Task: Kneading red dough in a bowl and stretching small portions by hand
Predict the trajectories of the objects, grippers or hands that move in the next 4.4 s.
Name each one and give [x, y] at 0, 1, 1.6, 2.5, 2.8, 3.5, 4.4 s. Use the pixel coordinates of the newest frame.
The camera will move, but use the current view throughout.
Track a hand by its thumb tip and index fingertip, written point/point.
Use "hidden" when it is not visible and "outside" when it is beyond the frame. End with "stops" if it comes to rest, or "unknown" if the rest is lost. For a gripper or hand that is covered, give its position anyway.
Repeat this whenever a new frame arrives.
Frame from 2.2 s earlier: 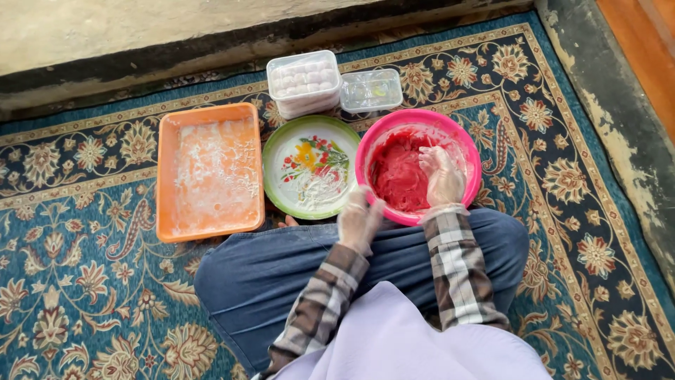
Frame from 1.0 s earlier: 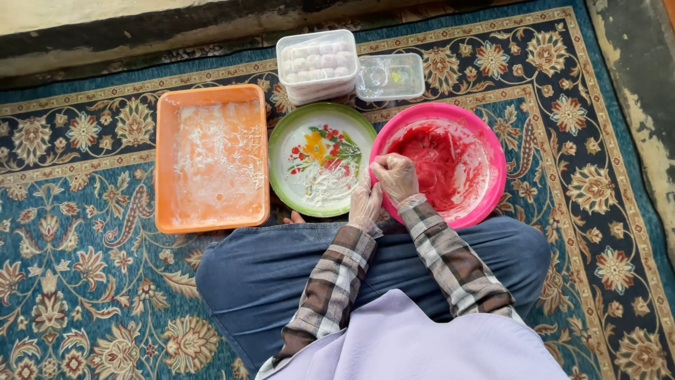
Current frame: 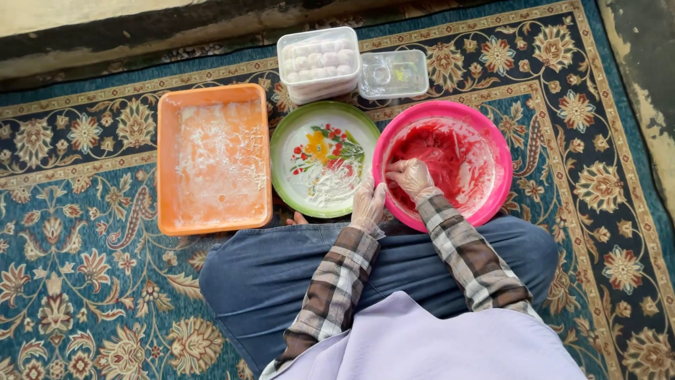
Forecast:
right hand: [384, 175]/[383, 168] [383, 171]/[382, 165] [390, 163]/[391, 166] [386, 173]/[382, 168] [388, 167]/[385, 166] [383, 178]/[381, 174] [386, 171]/[385, 174]

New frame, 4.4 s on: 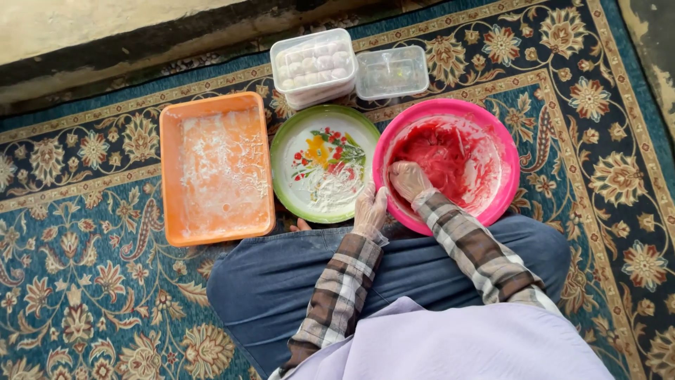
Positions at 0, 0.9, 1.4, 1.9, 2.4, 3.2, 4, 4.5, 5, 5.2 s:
left hand: [385, 185]/[381, 178] [384, 182]/[382, 173] [384, 183]/[381, 177] [386, 183]/[381, 175] [385, 177]/[381, 169] [387, 183]/[373, 169] [383, 175]/[370, 162] [383, 184]/[375, 171] stops
right hand: [388, 172]/[388, 175] [397, 181]/[392, 178] [397, 185]/[394, 176] [394, 159]/[400, 160] [393, 181]/[394, 184] [407, 196]/[391, 175] [420, 211]/[413, 204] [399, 193]/[395, 194] [411, 200]/[400, 186] [396, 191]/[385, 181]

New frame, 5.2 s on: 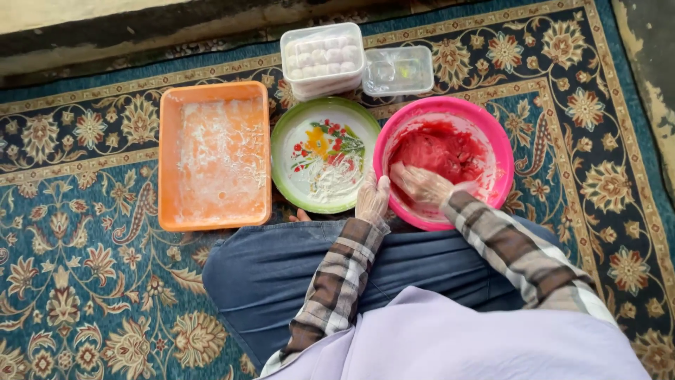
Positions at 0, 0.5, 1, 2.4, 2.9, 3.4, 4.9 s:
small piece of red dough: hidden hidden hidden [451, 158] [378, 166] [312, 184] [325, 195]
left hand: [385, 173]/[378, 163] [386, 176]/[380, 166] [385, 173]/[378, 164] [389, 174]/[375, 155] [358, 168]/[366, 156] [327, 186]/[318, 170] [322, 193]/[320, 188]
right hand: [399, 184]/[389, 173] [389, 179]/[388, 160] [393, 161]/[390, 158] [451, 162]/[451, 149] [392, 169]/[375, 153] [330, 187]/[317, 172] [401, 173]/[402, 174]

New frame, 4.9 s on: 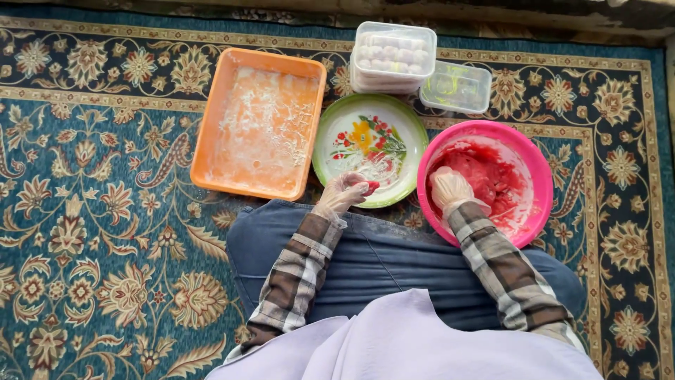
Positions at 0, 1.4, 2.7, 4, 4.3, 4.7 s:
small piece of red dough: [370, 187] [370, 178] [370, 183] [376, 175] [374, 176] [355, 176]
left hand: [369, 184]/[365, 179] [371, 177]/[370, 170] [373, 180]/[375, 167] [353, 173]/[349, 170] [365, 178]/[360, 171] [367, 176]/[360, 165]
right hand: [441, 185]/[441, 185] [416, 175]/[406, 164] [361, 194]/[367, 169] [395, 179]/[401, 170] [388, 178]/[388, 166] [370, 202]/[368, 167]

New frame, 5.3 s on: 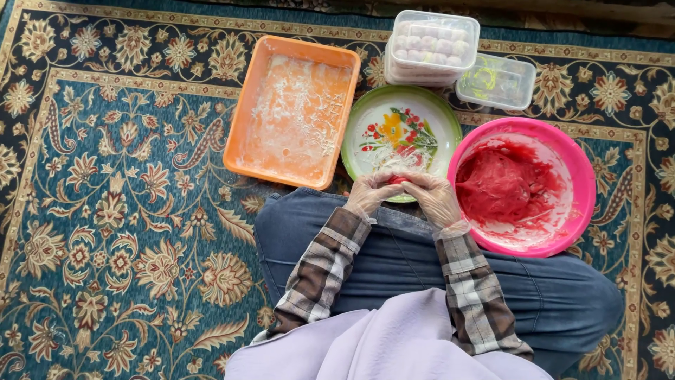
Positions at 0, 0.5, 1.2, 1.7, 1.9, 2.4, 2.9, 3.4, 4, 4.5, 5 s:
small piece of red dough: [398, 182] [406, 181] [414, 179] [412, 177] [399, 169] [403, 177] [403, 181] [413, 179] [409, 173] [397, 177] [400, 184]
left hand: [407, 186]/[403, 170] [398, 180]/[395, 173] [394, 176]/[392, 172] [400, 178]/[395, 170] [403, 176]/[396, 163] [404, 180]/[402, 169] [398, 178]/[395, 173] [394, 175]/[390, 172] [395, 171]/[397, 171] [398, 176]/[398, 169] [402, 183]/[398, 177]
right hand: [399, 182]/[400, 166] [414, 183]/[419, 172] [434, 180]/[441, 170] [425, 179]/[428, 171] [409, 188]/[405, 164] [401, 186]/[413, 163] [408, 182]/[414, 170] [429, 180]/[437, 170] [417, 181]/[420, 166] [413, 188]/[428, 160] [404, 188]/[410, 178]

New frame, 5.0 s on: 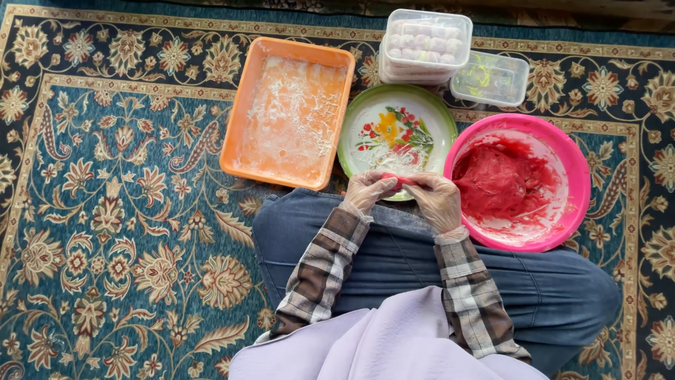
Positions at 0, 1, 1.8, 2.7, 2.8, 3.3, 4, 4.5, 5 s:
small piece of red dough: [397, 182] [405, 173] [391, 181] [408, 180] [411, 180] [386, 170] [402, 186] [397, 194] [415, 194]
left hand: [399, 180]/[395, 174] [397, 174]/[394, 168] [404, 185]/[399, 178] [399, 177]/[394, 176] [398, 176]/[392, 175] [385, 167]/[380, 166] [400, 184]/[401, 178] [404, 195]/[398, 189] [401, 187]/[398, 183]
right hand: [401, 185]/[406, 175] [419, 180]/[422, 167] [393, 188]/[390, 176] [431, 181]/[431, 176] [434, 180]/[437, 175] [495, 183]/[495, 166] [412, 207]/[435, 171] [400, 201]/[405, 192] [436, 195]/[441, 183]

